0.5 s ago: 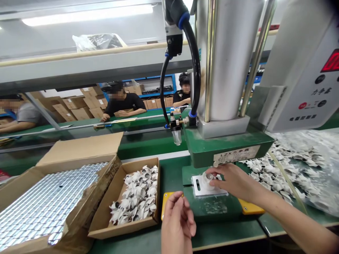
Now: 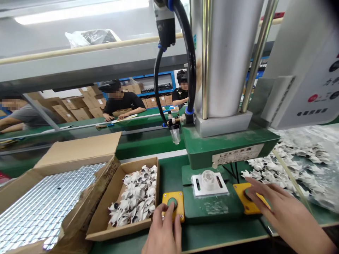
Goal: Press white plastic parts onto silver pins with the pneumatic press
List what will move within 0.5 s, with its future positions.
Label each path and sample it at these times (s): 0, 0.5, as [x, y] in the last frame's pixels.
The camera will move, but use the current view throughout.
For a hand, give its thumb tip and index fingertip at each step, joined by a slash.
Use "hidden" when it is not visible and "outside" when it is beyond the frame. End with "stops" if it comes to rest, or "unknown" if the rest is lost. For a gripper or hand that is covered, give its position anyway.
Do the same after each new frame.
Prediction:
right hand: [252, 199]/[246, 181] [254, 202]/[248, 187]

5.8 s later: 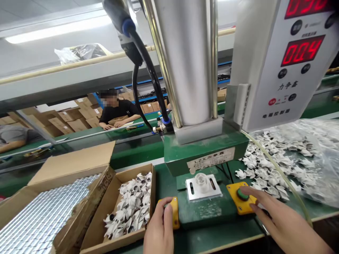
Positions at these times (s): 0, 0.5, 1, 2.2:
silver metal pin: hidden hidden [169, 235] [182, 224]
left hand: [169, 204]/[171, 201] [168, 223]/[169, 210] [171, 208]/[173, 205] [179, 198]/[186, 197]
right hand: [255, 205]/[243, 188] [248, 208]/[239, 200] [232, 189]/[228, 182] [221, 203]/[216, 204]

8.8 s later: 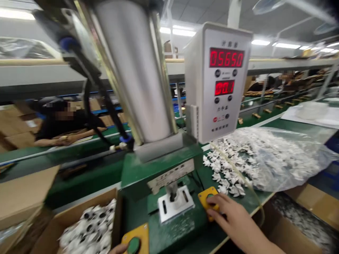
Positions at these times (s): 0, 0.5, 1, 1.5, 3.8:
white plastic part: [174, 198] [173, 193] [214, 198] hidden hidden
white plastic part: hidden hidden hidden [214, 176] [176, 202]
silver metal pin: hidden [153, 252] [156, 240] hidden hidden
right hand: [211, 210]/[206, 204] [172, 191]/[171, 186] [200, 183]/[203, 189] [221, 178]/[217, 179] [216, 211]/[209, 198]

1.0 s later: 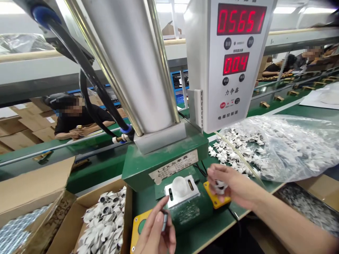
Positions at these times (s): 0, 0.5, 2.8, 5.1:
white plastic part: hidden [221, 165] [182, 188] hidden
left hand: [165, 204]/[165, 194] [175, 171]/[177, 175] unknown
right hand: [206, 172]/[208, 178] [227, 167]/[223, 168] [222, 197]/[215, 186] unknown

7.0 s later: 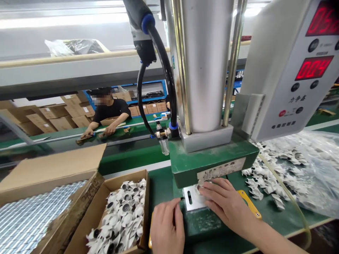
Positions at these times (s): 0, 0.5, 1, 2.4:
right hand: [208, 201]/[199, 192] [245, 216]/[239, 200] [243, 218]/[239, 201] [168, 211]/[159, 197]

